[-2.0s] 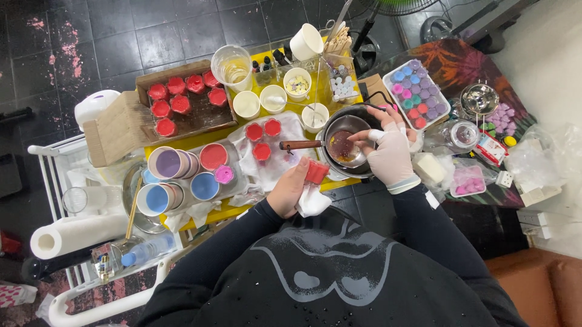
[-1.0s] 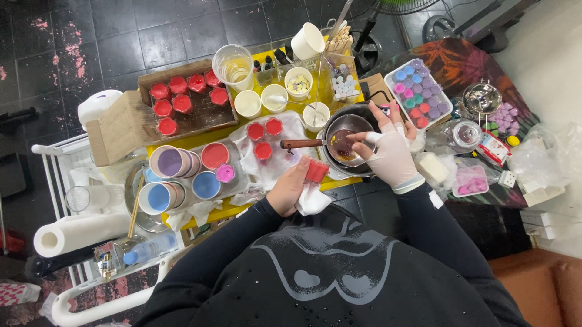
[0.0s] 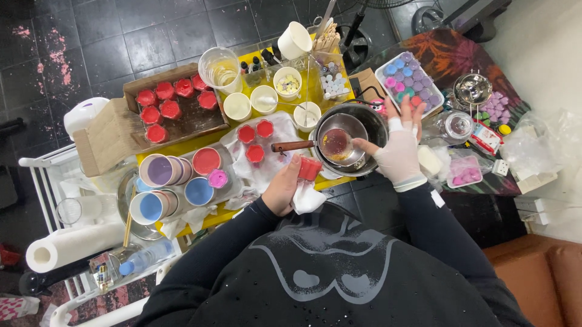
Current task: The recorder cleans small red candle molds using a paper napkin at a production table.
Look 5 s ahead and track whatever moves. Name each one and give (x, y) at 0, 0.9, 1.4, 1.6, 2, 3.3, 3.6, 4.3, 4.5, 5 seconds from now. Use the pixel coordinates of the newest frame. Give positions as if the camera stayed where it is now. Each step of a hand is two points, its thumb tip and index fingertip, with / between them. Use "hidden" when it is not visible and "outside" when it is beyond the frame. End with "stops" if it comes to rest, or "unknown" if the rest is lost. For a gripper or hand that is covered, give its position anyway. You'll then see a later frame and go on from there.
white paper napkin: (308, 198) (306, 199) (304, 200) (303, 200) (300, 201) (330, 148) (296, 166) (321, 144) (281, 156) (305, 167)
red hexagonal candle mold: (309, 169) (307, 170) (304, 171) (303, 171) (301, 170) (285, 162) (279, 157) (285, 159) (265, 159) (254, 177)
left hand: (293, 156)/(318, 165) (290, 156)/(315, 164) (288, 157)/(312, 166) (287, 157)/(310, 165) (283, 154)/(314, 171) (295, 167)/(294, 145) (274, 163)/(296, 146) (279, 169)/(281, 138) (256, 170)/(274, 142) (218, 176)/(268, 161)
right hand: (354, 144)/(388, 100) (415, 123)/(394, 110) (384, 160)/(361, 138) (361, 185)/(354, 145) (369, 188)/(367, 146) (330, 157)/(349, 120) (309, 187)/(290, 183) (320, 162)/(321, 133) (289, 192)/(273, 175) (323, 184)/(311, 166)

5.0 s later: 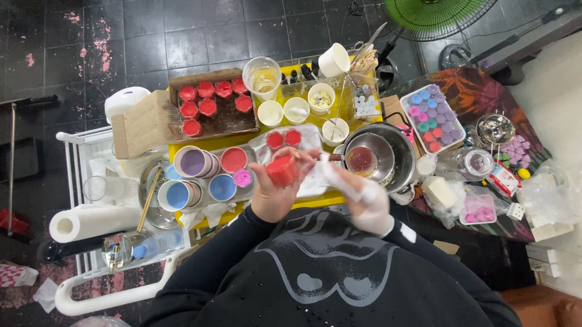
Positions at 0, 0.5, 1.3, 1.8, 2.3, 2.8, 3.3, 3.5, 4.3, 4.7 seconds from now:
white paper napkin: (327, 170) (330, 176) (358, 190) (358, 191) (357, 197) (352, 191) (336, 166) (318, 167) (326, 173) (335, 182)
red hexagonal candle mold: (282, 171) (330, 196) (306, 157) (300, 155) stops
red hexagonal candle mold: (244, 104) (244, 104) (244, 104) (244, 104) (250, 102) (243, 104) (288, 185) (306, 189) (322, 193) (315, 188)
left hand: (247, 166)/(294, 159) (346, 220)/(328, 177) (313, 170)/(304, 147) (294, 148)/(284, 129) (252, 112)/(234, 90) (258, 112)/(224, 89) (300, 203)/(271, 148) (318, 204)/(293, 154) (323, 210)/(303, 157) (312, 203)/(293, 156)
right hand: (343, 190)/(333, 170) (343, 172)/(313, 171) (380, 179)/(359, 173) (379, 180)/(355, 175) (377, 185)/(357, 180) (370, 183)/(353, 174) (355, 164)/(342, 146) (329, 182)/(313, 155) (343, 198)/(327, 177) (346, 206)/(334, 198)

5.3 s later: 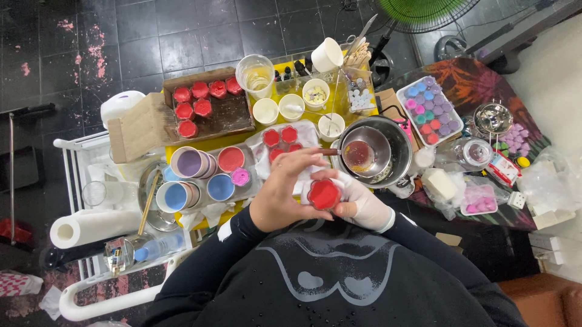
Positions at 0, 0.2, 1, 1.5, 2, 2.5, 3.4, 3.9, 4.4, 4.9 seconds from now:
white paper napkin: (309, 184) (308, 197) (305, 147) (317, 206) (349, 177) (357, 172) (390, 173) (365, 157) (347, 156) (345, 161)
red hexagonal candle mold: (324, 193) (323, 197) (289, 173) (271, 160) (282, 184) (288, 173) stops
red hexagonal candle mold: (234, 85) (234, 85) (234, 85) (234, 85) (234, 85) (234, 85) (250, 77) (223, 81) (270, 143) (305, 163)
left hand: (328, 218)/(314, 155) (328, 227)/(317, 149) (296, 161)/(288, 134) (256, 164)/(256, 133) (292, 192)/(279, 163) (292, 170)/(271, 138) (254, 88)/(240, 78) (238, 90)/(213, 83) (264, 150)/(281, 127) (317, 186)/(315, 143)
right hand: (336, 209)/(312, 178) (336, 214)/(307, 201) (308, 173)/(295, 159) (315, 203)/(302, 198) (353, 185)/(350, 172) (363, 180)/(359, 167) (398, 178)/(395, 166) (369, 158)/(364, 146) (351, 160)/(345, 147) (353, 155)/(349, 135)

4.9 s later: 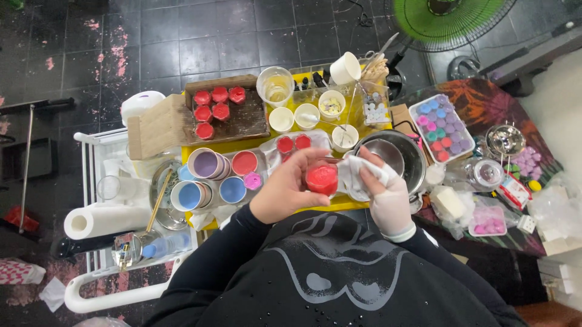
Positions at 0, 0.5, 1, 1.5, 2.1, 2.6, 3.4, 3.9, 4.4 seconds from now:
white paper napkin: (356, 176) (350, 163) (336, 203) (336, 172) (346, 212) (337, 165) (340, 201) (363, 195) (359, 199)
red hexagonal candle mold: (322, 179) (339, 177) (321, 167) (343, 194) (330, 204) (298, 175) (306, 171) (320, 179) (327, 179)
left hand: (328, 200)/(328, 157) (339, 197)/(338, 166) (321, 189)/(323, 152) (342, 207)/(341, 175) (343, 231)/(348, 172) (327, 187)/(293, 138) (326, 185)/(278, 142) (344, 191)/(281, 147) (347, 192)/(294, 141)
right hand: (365, 170)/(361, 150) (346, 189)/(352, 151) (349, 213)/(335, 197) (364, 199)/(311, 160) (358, 194)/(321, 180) (347, 166)/(337, 150) (334, 196)/(321, 182) (349, 199)/(341, 169) (338, 197)/(343, 186)

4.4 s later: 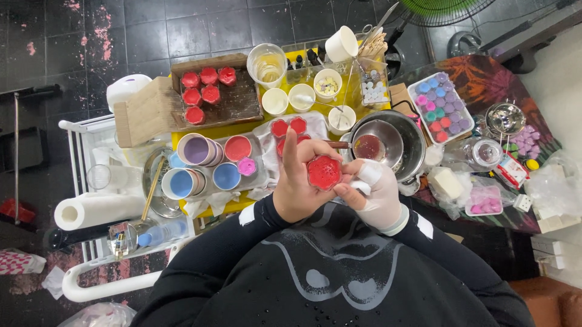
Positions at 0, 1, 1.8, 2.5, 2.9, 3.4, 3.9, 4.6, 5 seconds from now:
white paper napkin: (358, 188) (352, 188) (395, 158) (392, 158) (411, 162) (355, 175) (346, 173) (350, 168) (395, 158)
red hexagonal candle mold: (324, 172) (324, 166) (318, 170) (316, 171) (315, 169) (324, 173) (321, 173) (328, 169) (336, 166)
left hand: (346, 182)/(289, 130) (346, 174)/(289, 124) (338, 177)/(291, 127) (337, 180)/(293, 127) (336, 179)/(288, 125) (340, 184)/(293, 130) (337, 181)/(294, 142) (343, 179)/(304, 133) (355, 179)/(314, 115)
right hand: (337, 187)/(342, 175) (366, 168)/(345, 173) (391, 138)/(386, 144) (388, 140)/(384, 145) (397, 149)/(396, 147) (344, 186)/(341, 154) (328, 191)/(333, 158) (348, 167)/(337, 159) (433, 140)/(389, 135)

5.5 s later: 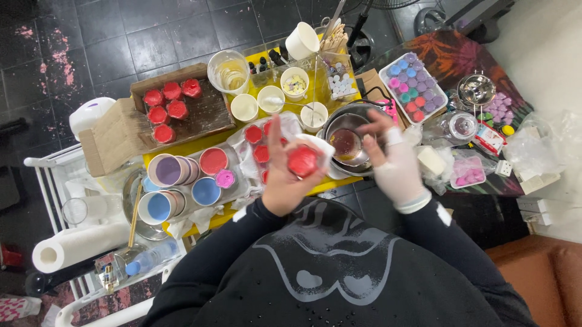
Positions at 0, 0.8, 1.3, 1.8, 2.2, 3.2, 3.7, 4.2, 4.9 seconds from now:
white paper napkin: (320, 148) (312, 142) (312, 143) (311, 141) (303, 140) (313, 152) (290, 173) (313, 181) (351, 165)
red hexagonal candle mold: (303, 161) (295, 144) (296, 144) (295, 142) (283, 149) (266, 177) (271, 172) (295, 184) (261, 172)
left hand: (327, 171)/(277, 116) (312, 152)/(270, 99) (312, 153)/(272, 100) (312, 153)/(269, 99) (306, 155)/(248, 101) (294, 185)/(225, 134) (282, 189)/(227, 142) (315, 205)/(284, 148) (277, 181)/(249, 142)
right hand: (365, 138)/(370, 113) (368, 137)/(378, 135) (373, 140)/(380, 133) (386, 129)/(385, 125) (434, 169)/(384, 150) (322, 139)/(313, 135) (296, 189)/(290, 184) (316, 160)/(277, 168) (358, 150)/(343, 158)

